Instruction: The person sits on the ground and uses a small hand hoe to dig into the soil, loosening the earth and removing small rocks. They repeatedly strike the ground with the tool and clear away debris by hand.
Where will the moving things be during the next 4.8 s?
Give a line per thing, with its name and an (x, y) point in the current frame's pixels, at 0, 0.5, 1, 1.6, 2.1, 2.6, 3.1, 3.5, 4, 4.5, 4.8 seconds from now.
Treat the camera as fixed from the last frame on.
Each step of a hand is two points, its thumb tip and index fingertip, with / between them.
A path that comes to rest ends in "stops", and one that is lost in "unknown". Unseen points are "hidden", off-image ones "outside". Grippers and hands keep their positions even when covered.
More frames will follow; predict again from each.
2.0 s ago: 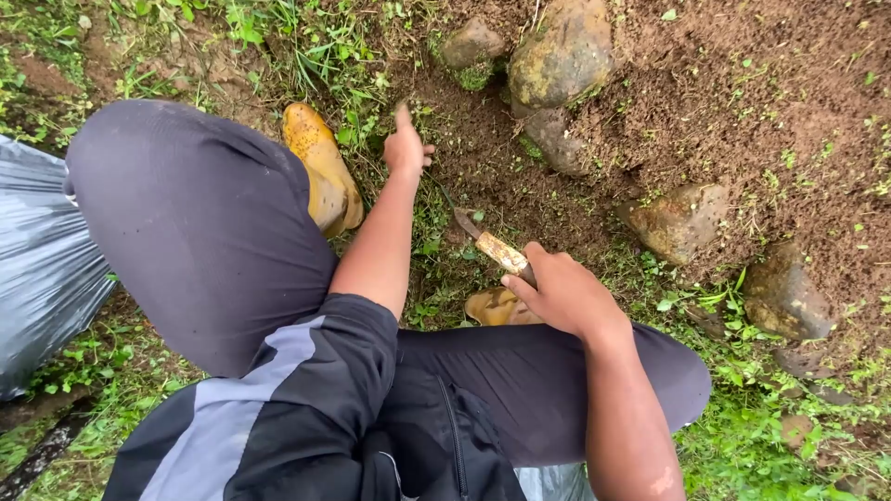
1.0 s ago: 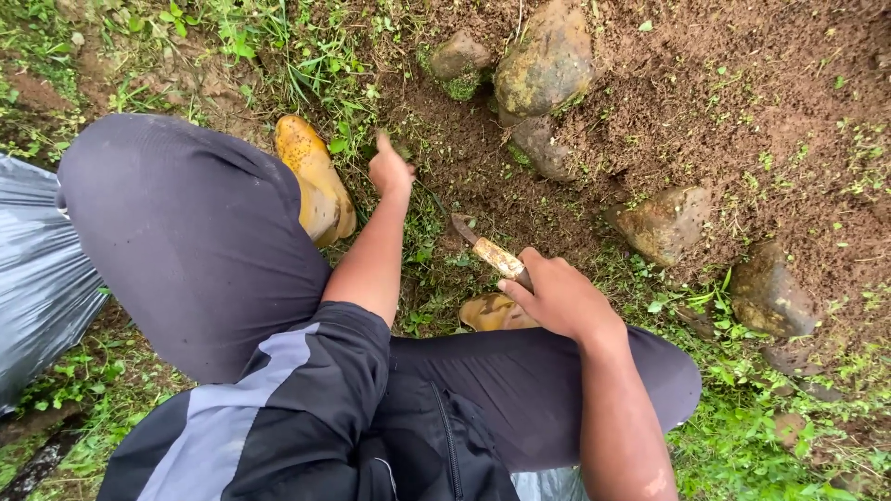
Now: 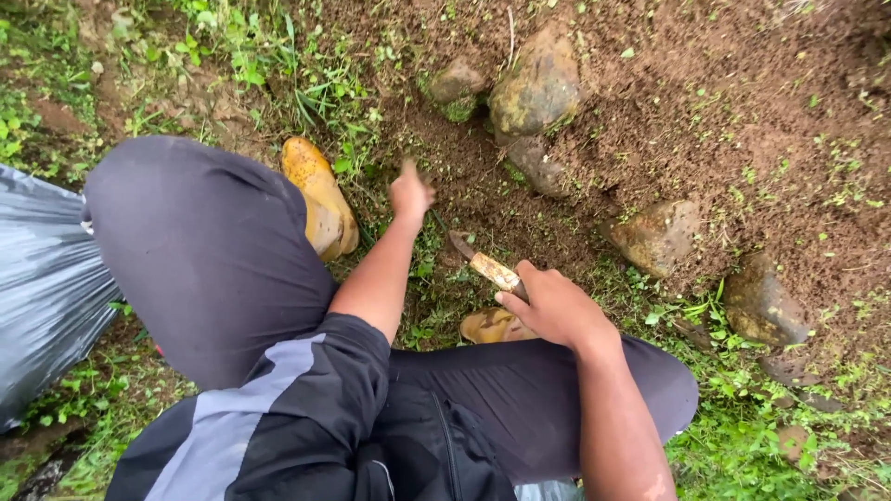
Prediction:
left hand: (413, 161)/(422, 178) (405, 169)/(414, 176) (406, 143)/(419, 158) (402, 180)/(399, 190) (395, 141)/(401, 155) (381, 176)/(403, 198) (436, 161)/(428, 161) (431, 159)/(428, 156) (369, 181)/(398, 193) (407, 165)/(414, 176) (420, 156)/(426, 175)

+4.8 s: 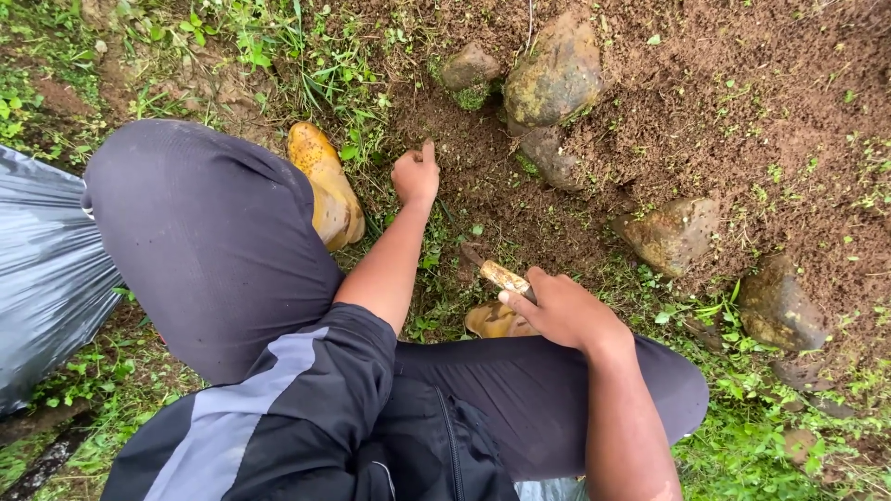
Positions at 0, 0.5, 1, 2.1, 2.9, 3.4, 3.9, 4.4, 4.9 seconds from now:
small hand hoe with a pale wooden handle: (489, 269) (489, 269) (489, 269) (491, 267) (491, 269) (489, 269) (506, 272) (509, 279) (543, 296)
left hand: (428, 145)/(434, 165) (434, 153)/(434, 155) (428, 165)/(435, 173) (425, 165)/(440, 180) (399, 173)/(402, 180) (400, 90)/(392, 85) (376, 128)/(379, 126) (399, 59)/(399, 48) (386, 88)/(392, 86)
right hand: (501, 295)/(527, 296) (504, 294)/(528, 292) (503, 292)/(527, 287) (503, 297)/(532, 303) (505, 300)/(530, 299) (506, 298)/(534, 307) (529, 302)/(557, 297) (530, 313)/(559, 323) (563, 332)/(574, 343)

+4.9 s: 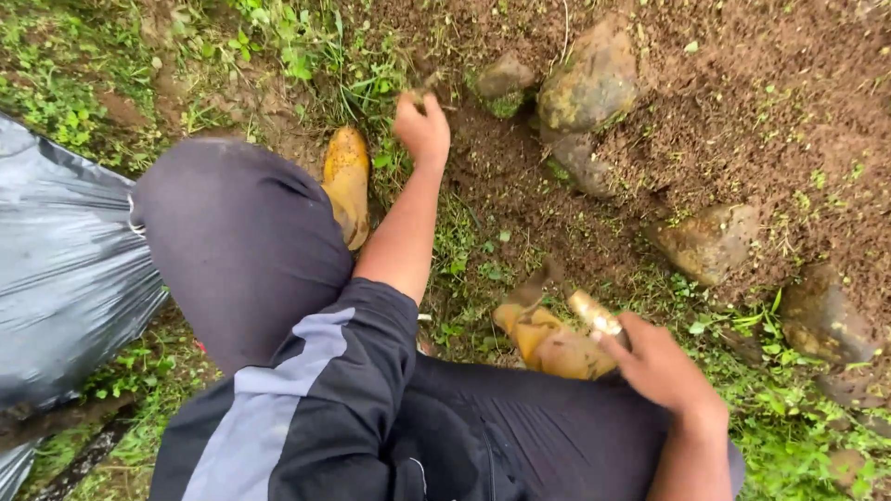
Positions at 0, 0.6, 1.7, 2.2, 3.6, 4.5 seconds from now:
small hand hoe with a pale wooden handle: (578, 301) (551, 278) (552, 276) (550, 272) (449, 154) (459, 139)
left hand: (423, 97)/(429, 96) (437, 80)/(430, 74) (416, 103)/(417, 93) (413, 110)/(402, 101) (388, 118)/(386, 117) (386, 150)/(387, 152)
right hand: (599, 337)/(610, 348) (572, 314)/(604, 326) (573, 312)/(605, 324) (569, 302)/(593, 307) (435, 189)/(455, 180) (444, 171)/(454, 176)

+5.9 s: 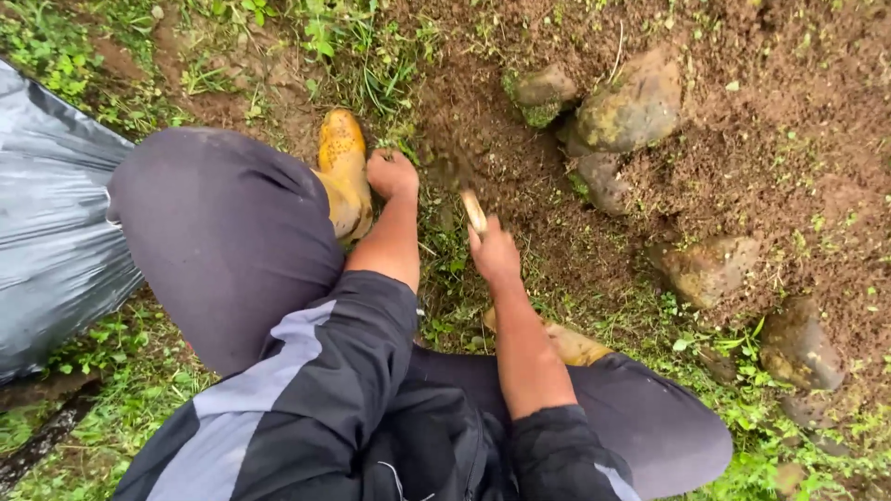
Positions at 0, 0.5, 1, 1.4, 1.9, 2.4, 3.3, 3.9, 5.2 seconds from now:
small hand hoe with a pale wooden handle: (468, 196) (477, 171) (479, 168) (464, 198) (470, 183) (451, 186) (442, 194) (468, 185) (590, 283)
left hand: (393, 154)/(393, 159) (394, 155)/(393, 159) (399, 159)/(399, 164) (396, 157)/(383, 157) (420, 148)/(413, 146) (405, 167)/(403, 177) (410, 175)/(400, 175) (405, 163)/(404, 159) (436, 178)/(432, 175)
right hand: (465, 231)/(482, 229) (455, 190)/(478, 184) (466, 193)/(480, 195) (460, 231)/(475, 232) (462, 211)/(471, 217) (439, 222)/(456, 220) (444, 225)/(457, 223) (463, 219)/(473, 217) (606, 338)/(631, 346)

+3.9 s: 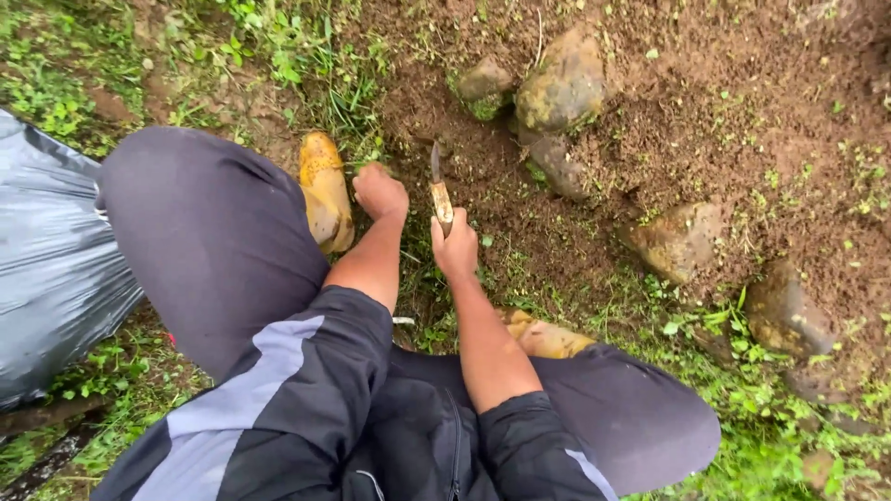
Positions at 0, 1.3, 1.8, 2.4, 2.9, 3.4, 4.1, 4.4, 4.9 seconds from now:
small hand hoe with a pale wooden handle: (439, 188) (553, 261) (532, 269) (529, 266) (528, 268) (520, 265) stops
left hand: (381, 176)/(380, 172) (412, 187)/(408, 184) (400, 189)/(400, 191) (423, 222)/(423, 226) (376, 112)/(382, 120) (378, 127)/(387, 144) (374, 141)/(347, 143) (389, 150)/(385, 149) (387, 151)/(385, 144)
right hand: (437, 220)/(448, 218) (573, 313)/(599, 318) (557, 315)/(582, 321) (556, 313)/(582, 317) (552, 314)/(577, 319) (545, 310)/(572, 314) stops

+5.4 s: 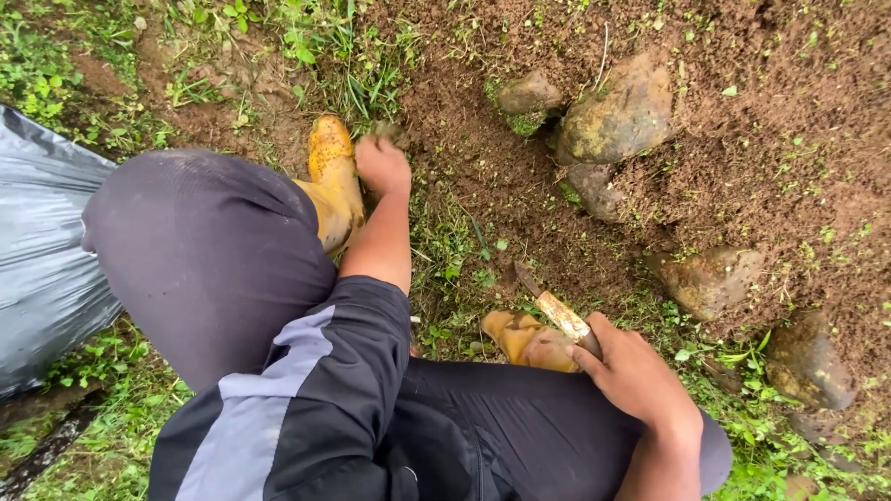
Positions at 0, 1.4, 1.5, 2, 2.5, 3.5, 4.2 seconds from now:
small hand hoe with a pale wooden handle: (544, 299) (564, 294) (567, 288) (550, 283) (610, 245) (794, 272) (492, 116)
left hand: (382, 142)/(383, 139) (387, 113)/(382, 112) (365, 96)/(373, 117) outside (539, 155)/(548, 120) (526, 159)/(517, 141) (421, 52)/(407, 6)
right hand: (570, 350)/(595, 359) (594, 348)/(623, 352) (604, 332)/(615, 338) (584, 321)/(592, 320) (611, 314)/(631, 294) (711, 314)/(723, 301) (464, 169)/(474, 167)

